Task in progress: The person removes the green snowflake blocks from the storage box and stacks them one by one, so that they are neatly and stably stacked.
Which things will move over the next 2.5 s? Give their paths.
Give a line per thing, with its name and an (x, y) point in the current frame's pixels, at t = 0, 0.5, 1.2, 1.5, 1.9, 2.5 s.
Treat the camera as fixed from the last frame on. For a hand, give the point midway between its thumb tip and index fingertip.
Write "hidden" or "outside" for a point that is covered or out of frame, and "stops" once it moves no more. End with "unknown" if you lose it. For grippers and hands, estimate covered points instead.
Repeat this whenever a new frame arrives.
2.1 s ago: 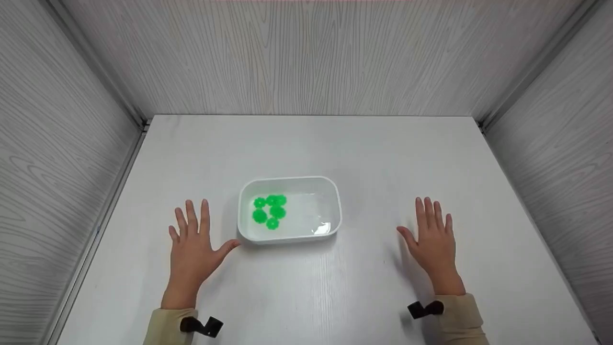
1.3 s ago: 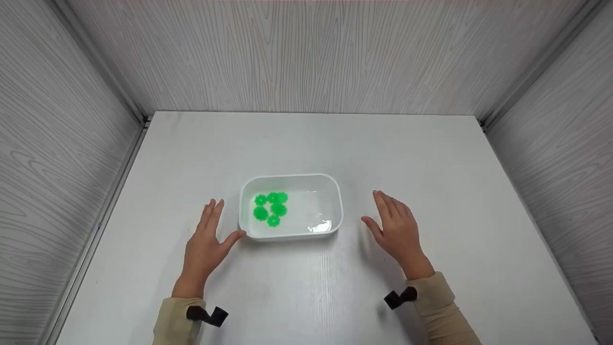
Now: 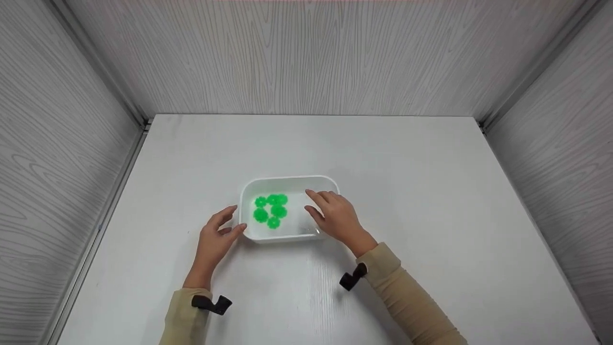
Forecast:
right hand: (303, 195) (288, 196) (276, 204) (274, 205) stops

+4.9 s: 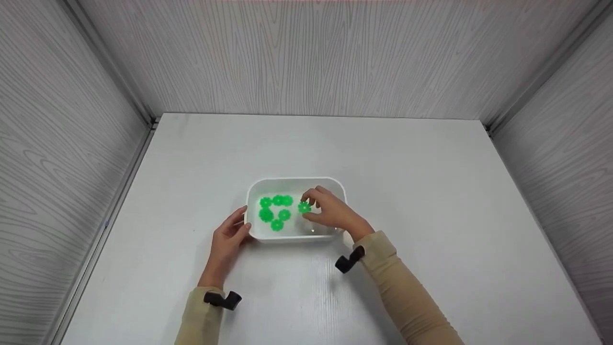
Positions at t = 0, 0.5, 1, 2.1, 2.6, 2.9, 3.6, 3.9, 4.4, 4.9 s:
green snowflake block: (305, 208) (324, 200) (351, 197) (389, 222) stops
right hand: (299, 205) (318, 197) (345, 193) (384, 217) (381, 219) (382, 220) (368, 218) (358, 213) (341, 206) (322, 202)

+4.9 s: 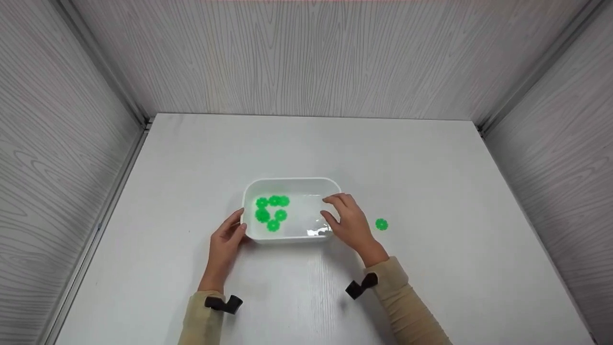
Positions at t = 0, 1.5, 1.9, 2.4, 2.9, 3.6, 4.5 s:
green snowflake block: (281, 216) (281, 216) (281, 215) (281, 215) (283, 215) (283, 212) (295, 209)
right hand: (318, 202) (276, 214) (276, 213) (275, 214) (277, 213) (277, 208) (289, 205)

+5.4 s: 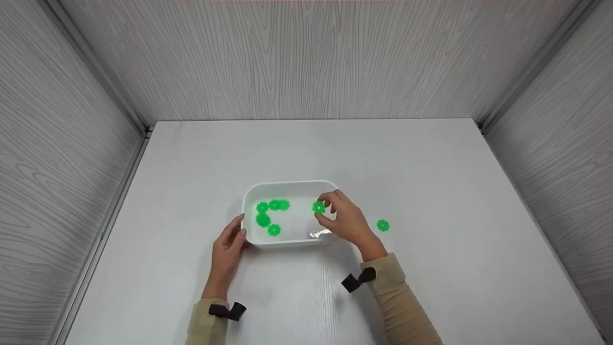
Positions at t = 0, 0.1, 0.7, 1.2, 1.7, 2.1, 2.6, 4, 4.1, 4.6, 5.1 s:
green snowflake block: (319, 207) (322, 206) (340, 205) (359, 208) (376, 212) (386, 216) (384, 221) stops
right hand: (314, 204) (317, 203) (335, 201) (353, 204) (370, 208) (379, 212) (379, 217) (379, 217) (379, 216) (371, 205) (349, 203)

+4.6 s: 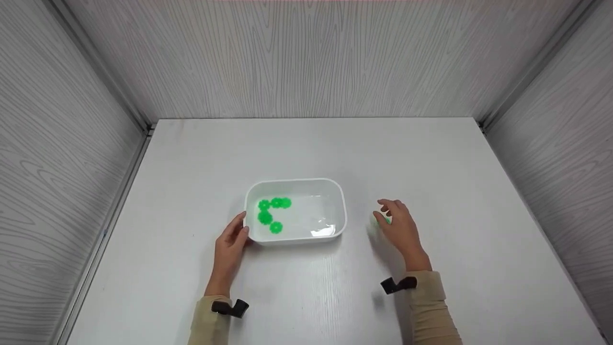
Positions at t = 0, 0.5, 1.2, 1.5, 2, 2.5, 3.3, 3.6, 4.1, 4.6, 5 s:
right hand: (372, 203) (350, 201) (328, 202) (315, 204) (292, 208) (283, 214) (273, 223) (273, 225) (274, 222) stops

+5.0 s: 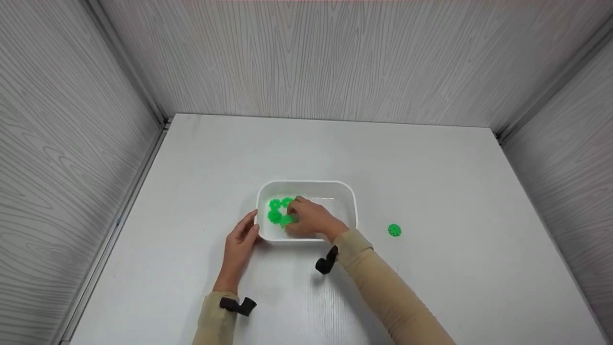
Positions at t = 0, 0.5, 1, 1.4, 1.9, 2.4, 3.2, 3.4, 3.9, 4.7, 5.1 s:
green snowflake block: (286, 220) (291, 217) (302, 213) (310, 211) (318, 210) (335, 215) (370, 219) (380, 222) (394, 229) stops
right hand: (284, 217) (288, 213) (298, 211) (306, 208) (315, 209) (331, 213) (367, 217) (376, 219) (391, 227) stops

